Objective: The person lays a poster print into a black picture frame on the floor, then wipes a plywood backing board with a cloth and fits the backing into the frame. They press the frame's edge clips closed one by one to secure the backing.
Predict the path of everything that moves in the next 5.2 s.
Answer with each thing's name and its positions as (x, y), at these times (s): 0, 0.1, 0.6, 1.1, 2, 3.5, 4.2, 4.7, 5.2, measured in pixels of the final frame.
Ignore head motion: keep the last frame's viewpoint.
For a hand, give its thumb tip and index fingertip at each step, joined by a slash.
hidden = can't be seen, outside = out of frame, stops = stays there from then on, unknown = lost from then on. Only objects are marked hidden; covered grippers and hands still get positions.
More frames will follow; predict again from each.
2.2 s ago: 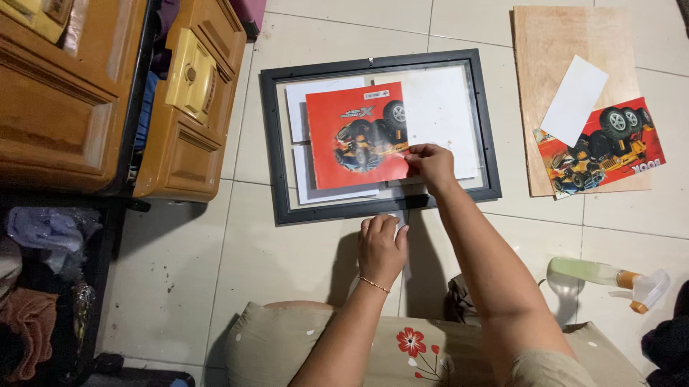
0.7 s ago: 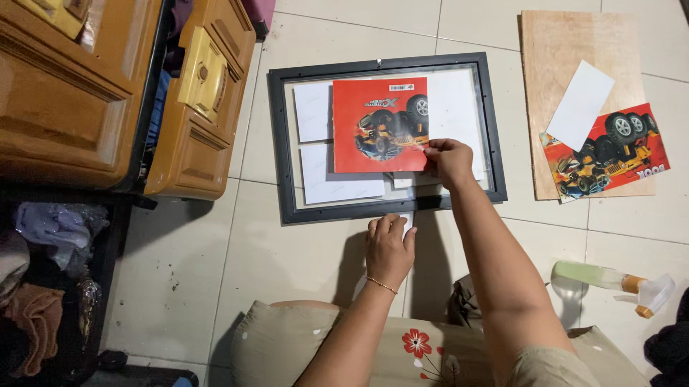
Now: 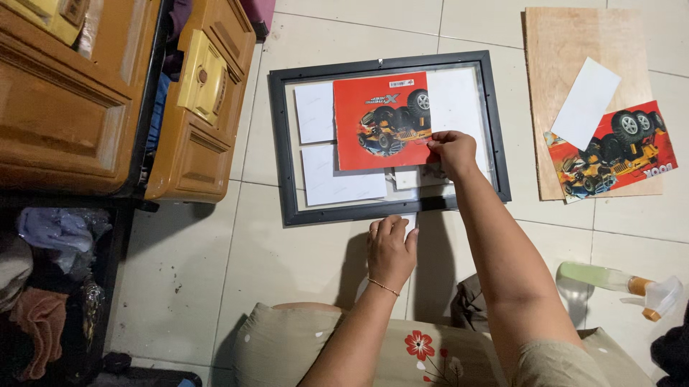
narrow red print strip with white back: (586, 103) (586, 103) (586, 103) (586, 103) (586, 103) (412, 223) (402, 182) (392, 172) (387, 174)
left hand: (416, 231)/(408, 223) (415, 231)/(408, 223) (416, 231)/(408, 222) (416, 231)/(407, 223) (415, 235)/(406, 227) (366, 218)/(365, 211) (350, 203)/(341, 193) (361, 211)/(357, 199) (385, 225)/(373, 202)
right hand: (431, 142)/(431, 139) (431, 142)/(432, 139) (431, 141)/(432, 138) (435, 138)/(437, 136) (522, 147)/(526, 142) (466, 248)/(469, 250) (455, 199)/(461, 183) (437, 178)/(440, 166) (433, 182)/(438, 174)

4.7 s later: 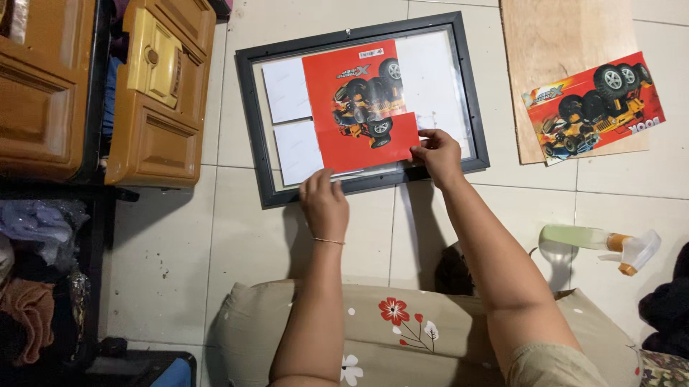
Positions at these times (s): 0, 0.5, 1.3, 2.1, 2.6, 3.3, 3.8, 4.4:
narrow red print strip with white back: (370, 144) (366, 147) (365, 150) (360, 158) stops
red BOOK monster truck poster: (593, 106) (593, 106) (593, 106) (592, 108) (594, 100) (633, 71) (406, 182) (445, 204)
left hand: (337, 183)/(332, 171) (363, 196)/(349, 174) (366, 202)/(351, 180) (377, 196)/(355, 178) (377, 191)/(357, 175) (382, 193)/(361, 172) (379, 204)/(378, 188) (385, 213)/(358, 177)
right hand: (413, 146)/(416, 133) (410, 151)/(416, 142) (408, 152)/(413, 147) (570, 123)/(600, 134) (557, 121)/(597, 147) (631, 109)/(633, 93) (413, 246)/(408, 228) (541, 214)/(557, 194)

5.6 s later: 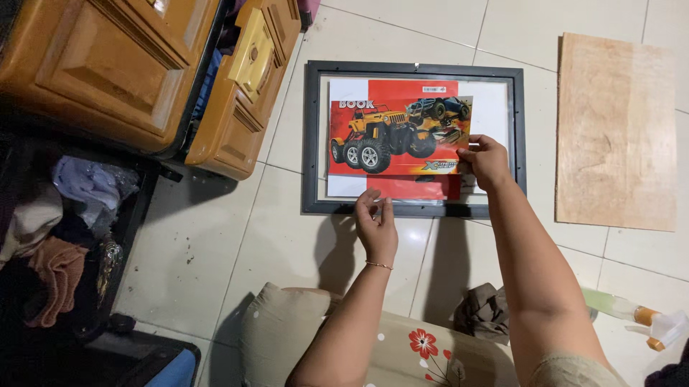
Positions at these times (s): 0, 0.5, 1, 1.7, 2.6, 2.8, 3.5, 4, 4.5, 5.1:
left hand: (389, 201)/(375, 190) (393, 202)/(379, 191) (395, 202)/(380, 191) (411, 217)/(398, 197) (410, 242)/(399, 216) (411, 248)/(400, 219) (411, 241)/(382, 191) (414, 247)/(380, 190) stops
right hand: (460, 149)/(461, 142) (459, 146)/(460, 140) (459, 145)/(460, 139) (441, 179)/(437, 160) (496, 299)/(500, 287) (490, 283)/(492, 270) (435, 165)/(443, 148) (418, 168)/(421, 148) stops

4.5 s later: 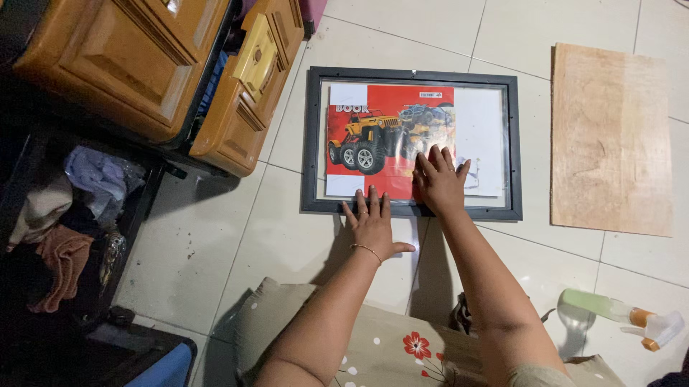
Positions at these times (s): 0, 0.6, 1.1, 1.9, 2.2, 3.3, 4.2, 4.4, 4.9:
plywood backing board: (611, 140) (611, 140) (611, 140) (615, 160) (635, 159) (349, 309) (472, 301) (516, 305) (506, 280)
dark brown cloth: (464, 314) (464, 314) (464, 314) (464, 314) (464, 314) (493, 315) (518, 293) (378, 327) (383, 329)
left hand: (413, 251)/(383, 193) (413, 250)/(384, 191) (412, 247)/(408, 199) (435, 257)/(427, 210) (433, 259)/(420, 213) outside/(277, 368) outside/(403, 351) outside/(444, 385) (378, 362)/(417, 334)
right hand: (417, 173)/(420, 155) (418, 172)/(422, 154) (479, 222)/(480, 215) (583, 227)/(575, 232) (606, 217)/(599, 218) (507, 318)/(504, 308) (538, 339)/(558, 314) outside outside

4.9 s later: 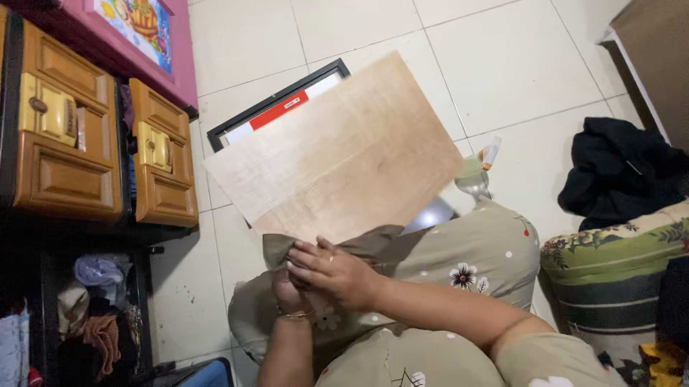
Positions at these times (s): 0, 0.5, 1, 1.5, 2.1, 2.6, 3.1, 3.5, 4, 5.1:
plywood backing board: (336, 163) (345, 185) (362, 189) (373, 198) (334, 213) (327, 198) (321, 195) (327, 195) (337, 188) (345, 206)
dark brown cloth: (307, 252) (301, 226) (286, 218) (328, 131) (425, 113) (446, 141) (457, 155) (555, 19) (341, 172) (387, 106)
left hand: (271, 251)/(300, 227) (284, 254)/(310, 232) (314, 277)/(322, 256) (316, 291)/(318, 277) (298, 308)/(299, 287) (290, 303)/(299, 271) (272, 299)/(278, 271) (282, 284)/(286, 259) (296, 277)/(300, 254) (295, 297)/(296, 304)
right hand: (323, 277)/(300, 266) (320, 258)/(299, 244) (314, 230)/(295, 219) (346, 163)/(337, 152) (422, 118)/(413, 105) (434, 157)/(432, 129) (475, 153)/(466, 138) (597, 18)/outside (356, 182)/(366, 135) (387, 135)/(382, 120)

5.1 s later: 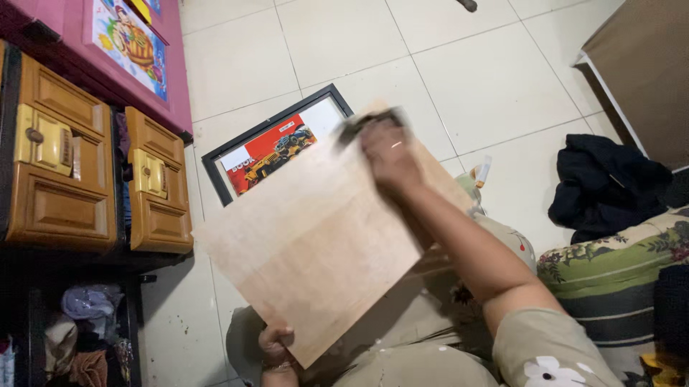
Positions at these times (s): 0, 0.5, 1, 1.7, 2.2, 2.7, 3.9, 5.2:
plywood backing board: (332, 228) (349, 213) (313, 194) (308, 187) (338, 202) (354, 181) (353, 217) (343, 212)
dark brown cloth: (366, 129) (281, 201) (294, 234) (419, 190) (431, 203) (431, 166) (310, 164) (321, 156)
left hand: (288, 325)/(289, 332) (301, 305)/(300, 311) (292, 287)/(296, 288) (268, 293)/(271, 279) (241, 284)/(208, 264) (280, 258)/(285, 239) (306, 278)/(307, 246) (287, 250)/(290, 236)
right hand: (367, 157)/(361, 143) (306, 204)/(291, 193) (329, 254)/(314, 240) (449, 153)/(422, 162) (420, 165)/(412, 167) (441, 106)/(416, 134) (319, 194)/(304, 184) (342, 114)/(345, 110)

